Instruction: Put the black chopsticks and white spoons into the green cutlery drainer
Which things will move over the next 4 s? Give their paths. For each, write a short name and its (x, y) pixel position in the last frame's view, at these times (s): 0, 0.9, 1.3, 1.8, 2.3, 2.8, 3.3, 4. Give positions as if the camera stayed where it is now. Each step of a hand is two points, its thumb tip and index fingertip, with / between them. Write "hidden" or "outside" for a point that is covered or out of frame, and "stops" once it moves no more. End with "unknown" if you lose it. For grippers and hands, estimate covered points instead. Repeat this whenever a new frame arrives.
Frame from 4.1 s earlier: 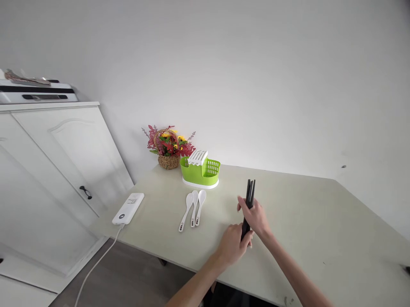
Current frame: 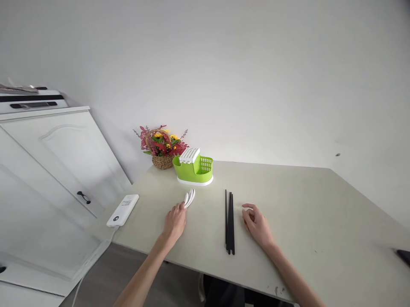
white spoon: (191, 199) (247, 212) (263, 219) (266, 219) (264, 209) (265, 217) (266, 227) (269, 229)
two white spoons: (188, 200) (241, 211) (259, 218) (265, 219) (262, 210) (260, 213) (258, 216) (257, 227)
left hand: (182, 212)/(185, 208) (239, 221)/(242, 226) (259, 229)/(261, 230) (267, 231)/(268, 223) (267, 234)/(266, 223) (261, 235)/(264, 220) (272, 241)/(264, 217) (194, 159)/(194, 153)
right hand: (243, 211)/(242, 210) (258, 211)/(252, 201) (267, 206)/(263, 200) (269, 207)/(263, 203) (261, 205)/(257, 202) (256, 206)/(254, 208) (265, 202)/(259, 205) (287, 205)/(284, 208)

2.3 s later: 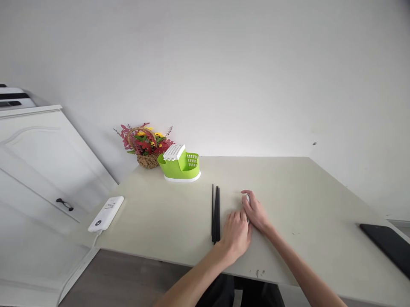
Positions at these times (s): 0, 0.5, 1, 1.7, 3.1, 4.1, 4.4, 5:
green cutlery drainer: (180, 165) (180, 165) (180, 165) (184, 165) (242, 168) (246, 172) stops
white spoon: (247, 200) (248, 209) (249, 217) stops
two white spoons: (246, 202) (244, 205) (242, 208) (241, 219) stops
left hand: (249, 224)/(249, 213) (244, 226)/(246, 211) (254, 230)/(247, 208) (177, 157)/(178, 151) (240, 164)/(242, 154) (234, 178)/(240, 168) (209, 182)/(211, 175) (211, 211)/(210, 211)
right hand: (244, 197)/(241, 194) (240, 199)/(239, 200) (248, 194)/(244, 198) (268, 195)/(266, 198) (267, 196)/(265, 198) (261, 197)/(259, 192) (265, 198)/(262, 193) (273, 202)/(271, 197)

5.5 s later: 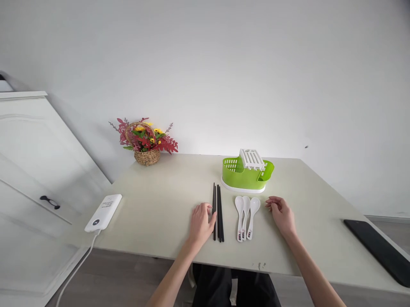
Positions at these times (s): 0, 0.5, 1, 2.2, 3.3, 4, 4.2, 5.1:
pair of black chopsticks: (215, 211) (211, 215) (210, 211) (209, 207) (218, 184) (213, 187) (214, 186) (235, 155)
left hand: (214, 212)/(212, 210) (211, 218)/(209, 214) (209, 217)/(210, 214) (212, 221)/(208, 224) (216, 196)/(216, 199) (213, 200)/(211, 203) (213, 201)/(212, 204) (207, 191)/(208, 192)
right hand: (272, 204)/(270, 199) (273, 211)/(270, 207) (272, 213)/(270, 208) (273, 214)/(270, 208) (214, 173)/(222, 181) (211, 174)/(217, 181) (214, 170)/(219, 178) (235, 139)/(238, 145)

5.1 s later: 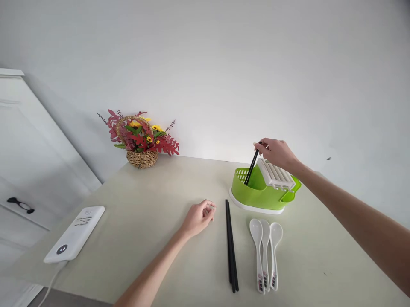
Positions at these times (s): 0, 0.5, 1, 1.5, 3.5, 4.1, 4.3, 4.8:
pair of black chopsticks: (233, 245) (233, 245) (233, 245) (232, 242) hidden (244, 237) (250, 238) (268, 239)
left hand: (215, 209)/(216, 210) (217, 208)/(217, 211) (217, 209)/(218, 212) (217, 211)/(218, 213) (219, 213)/(219, 214) (249, 204)/(249, 203) (255, 203)/(254, 199) (278, 205)/(271, 205)
right hand: (256, 145)/(258, 153) (242, 185)/(244, 190) (232, 237)/(238, 240) (233, 242)/(235, 249) unknown

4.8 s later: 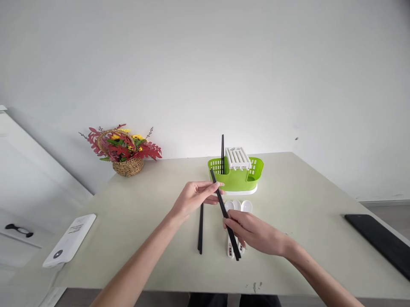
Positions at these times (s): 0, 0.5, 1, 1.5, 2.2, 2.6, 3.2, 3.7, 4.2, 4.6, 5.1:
pair of black chopsticks: (225, 215) (218, 174) (212, 149) (218, 153) (219, 157) stops
pair of black chopsticks: (201, 227) (201, 227) (201, 227) (201, 227) (201, 227) (201, 227) (188, 203) (188, 203) (186, 209) (187, 211) (189, 221)
left hand: (222, 185)/(225, 187) (211, 154)/(210, 158) (215, 137)/(210, 140) (224, 144)/(219, 145) (201, 167)/(198, 171) (201, 217)/(197, 215) (185, 212)/(188, 215) (190, 203)/(194, 204) (191, 212)/(195, 211) (191, 213)/(196, 212) (176, 207)/(182, 207)
right hand: (226, 219)/(235, 232) (240, 205)/(239, 208) (274, 202)/(271, 204) (273, 201)/(270, 205) (272, 204)/(270, 205) (273, 206)/(272, 206) (272, 207)/(271, 207) (209, 229)/(205, 241) (209, 230)/(204, 239) (212, 235)/(208, 250) (220, 245)/(221, 264)

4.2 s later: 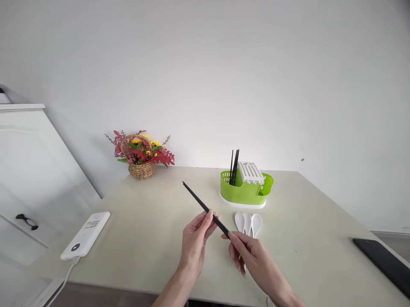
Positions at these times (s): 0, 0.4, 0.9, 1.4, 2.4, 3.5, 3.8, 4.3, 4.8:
pair of black chopsticks: (208, 211) (210, 212) (212, 222) (208, 151) (232, 167) stops
white spoon: (256, 227) (256, 227) (256, 227) (256, 227) (256, 227) (245, 178) (241, 162) (233, 181) (225, 179)
left hand: (213, 214)/(215, 214) (214, 215)/(216, 215) (201, 208)/(203, 210) (206, 143)/(202, 143) (216, 162)/(216, 165) (201, 191)/(202, 196) (201, 192)/(202, 198) stops
right hand: (231, 232)/(221, 242) (235, 236)/(227, 252) (242, 246)/(240, 267) (284, 236)/(278, 230) (285, 237)/(283, 236) unknown

